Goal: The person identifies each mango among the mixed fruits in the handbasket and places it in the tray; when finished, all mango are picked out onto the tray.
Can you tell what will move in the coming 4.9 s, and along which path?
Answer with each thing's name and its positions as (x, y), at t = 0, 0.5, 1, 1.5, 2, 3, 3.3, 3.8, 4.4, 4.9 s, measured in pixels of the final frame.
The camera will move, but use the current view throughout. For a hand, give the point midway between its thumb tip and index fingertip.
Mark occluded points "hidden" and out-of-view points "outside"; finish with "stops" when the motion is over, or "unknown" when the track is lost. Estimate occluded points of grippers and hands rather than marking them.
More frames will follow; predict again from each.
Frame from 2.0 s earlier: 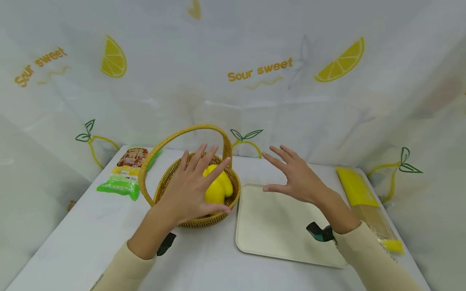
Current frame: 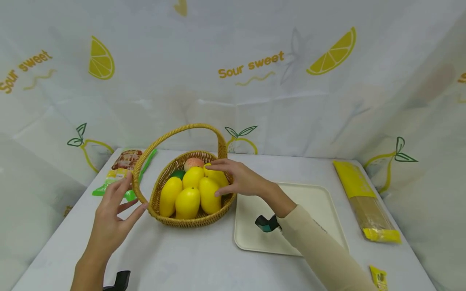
yellow mango: (210, 196) (210, 196) (209, 196) (209, 196) (209, 196) (214, 183) (220, 181) (227, 175) (241, 170) (249, 179)
right hand: (215, 183) (211, 187) (211, 191) (210, 191) (210, 191) (218, 176) (223, 174) (232, 167) (249, 162) (257, 171)

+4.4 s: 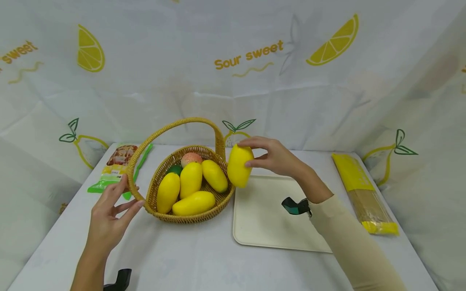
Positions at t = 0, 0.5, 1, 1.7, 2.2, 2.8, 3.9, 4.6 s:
yellow mango: (240, 166) (246, 174) (249, 186) stops
right hand: (247, 157) (255, 166) (255, 177) (252, 181) (254, 180) (257, 179) (254, 172) (243, 166)

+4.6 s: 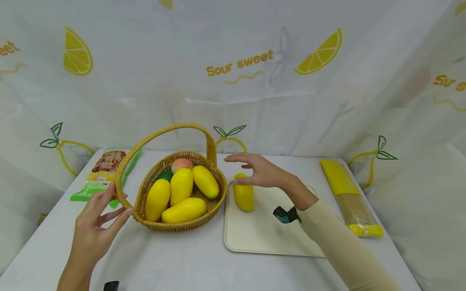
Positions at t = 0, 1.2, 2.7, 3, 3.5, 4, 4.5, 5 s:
right hand: (235, 171) (206, 184) (188, 203) (186, 204) (186, 209) (187, 213) stops

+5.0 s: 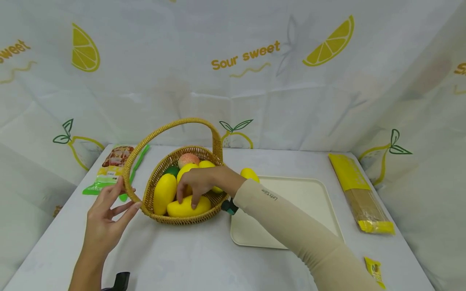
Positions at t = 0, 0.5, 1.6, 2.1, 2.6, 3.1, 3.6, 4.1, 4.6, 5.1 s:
yellow mango: (189, 207) (189, 207) (190, 188) (195, 177) (206, 169) (226, 158) (256, 153) (275, 156) (277, 174) (274, 182)
right hand: (190, 208) (191, 208) (192, 184) (199, 174) (210, 165) (233, 154) (266, 149) (287, 152) (287, 171) (283, 176)

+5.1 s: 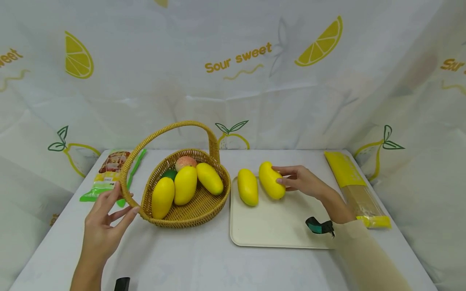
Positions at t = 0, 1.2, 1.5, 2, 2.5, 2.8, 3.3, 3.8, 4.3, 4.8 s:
yellow mango: (272, 181) (271, 187) (261, 188) stops
right hand: (280, 175) (278, 183) (279, 186) (280, 186) (280, 177) (277, 168) (259, 162) (234, 164) (223, 165) (208, 163)

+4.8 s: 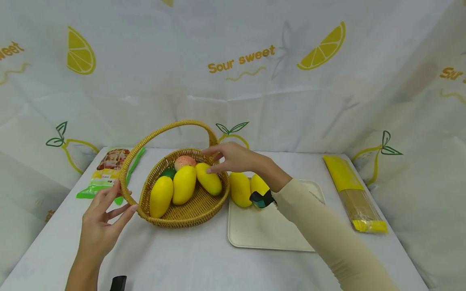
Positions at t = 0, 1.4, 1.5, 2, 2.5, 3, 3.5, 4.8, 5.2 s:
right hand: (208, 163) (199, 171) (199, 173) (199, 175) (199, 177) (199, 179) (201, 179) (201, 169) (202, 164)

